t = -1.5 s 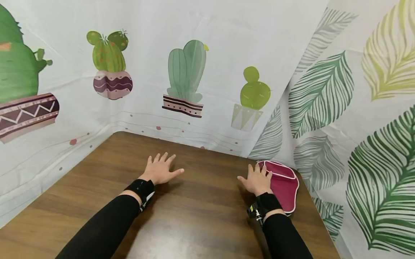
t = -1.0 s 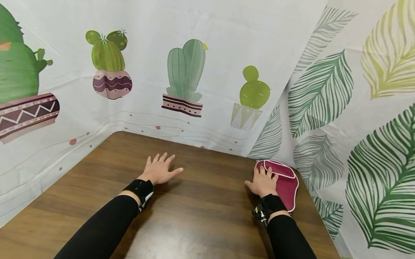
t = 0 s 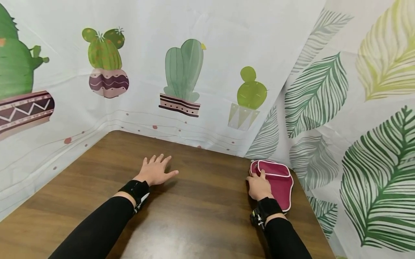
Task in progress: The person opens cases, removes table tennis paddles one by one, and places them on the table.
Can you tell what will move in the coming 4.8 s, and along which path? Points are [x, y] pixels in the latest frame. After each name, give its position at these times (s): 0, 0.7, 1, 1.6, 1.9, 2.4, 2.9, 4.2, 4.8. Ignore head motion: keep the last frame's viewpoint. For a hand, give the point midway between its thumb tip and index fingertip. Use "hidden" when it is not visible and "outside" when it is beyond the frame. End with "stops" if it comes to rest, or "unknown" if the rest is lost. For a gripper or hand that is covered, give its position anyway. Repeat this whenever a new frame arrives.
maroon table tennis paddle case: [275, 184] [269, 183] [268, 183] [260, 182] [251, 181] [242, 181] [233, 181] [223, 186] [220, 187]
right hand: [246, 183] [247, 170] [250, 170] [242, 172] [234, 173] [225, 175] [221, 174] [218, 176] [218, 181]

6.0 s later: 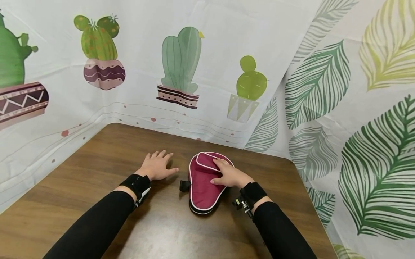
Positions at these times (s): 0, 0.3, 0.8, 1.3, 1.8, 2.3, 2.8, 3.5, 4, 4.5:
left hand: [172, 161] [172, 162] [174, 162] [197, 173] [200, 186] [199, 187] [202, 189] [199, 187] [192, 183] [196, 181]
right hand: [210, 169] [209, 170] [207, 171] [210, 173] [210, 174] [209, 176] [210, 169] [219, 166] stops

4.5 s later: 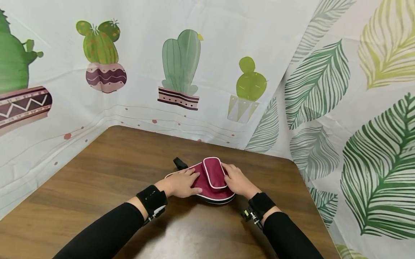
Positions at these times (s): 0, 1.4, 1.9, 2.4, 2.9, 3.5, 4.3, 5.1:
left hand: [197, 182] [203, 172] [213, 184] [213, 184] [214, 185] [216, 187] [212, 185] [211, 187]
right hand: [220, 168] [227, 169] [224, 172] [224, 172] [225, 174] [227, 180] stops

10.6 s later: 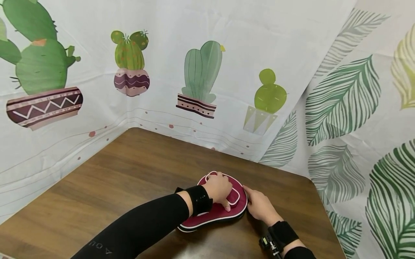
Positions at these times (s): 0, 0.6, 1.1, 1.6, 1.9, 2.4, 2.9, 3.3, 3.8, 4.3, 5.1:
left hand: [226, 198] [225, 194] [226, 194] [226, 195] [226, 194] [226, 193] [221, 191] [222, 190] stops

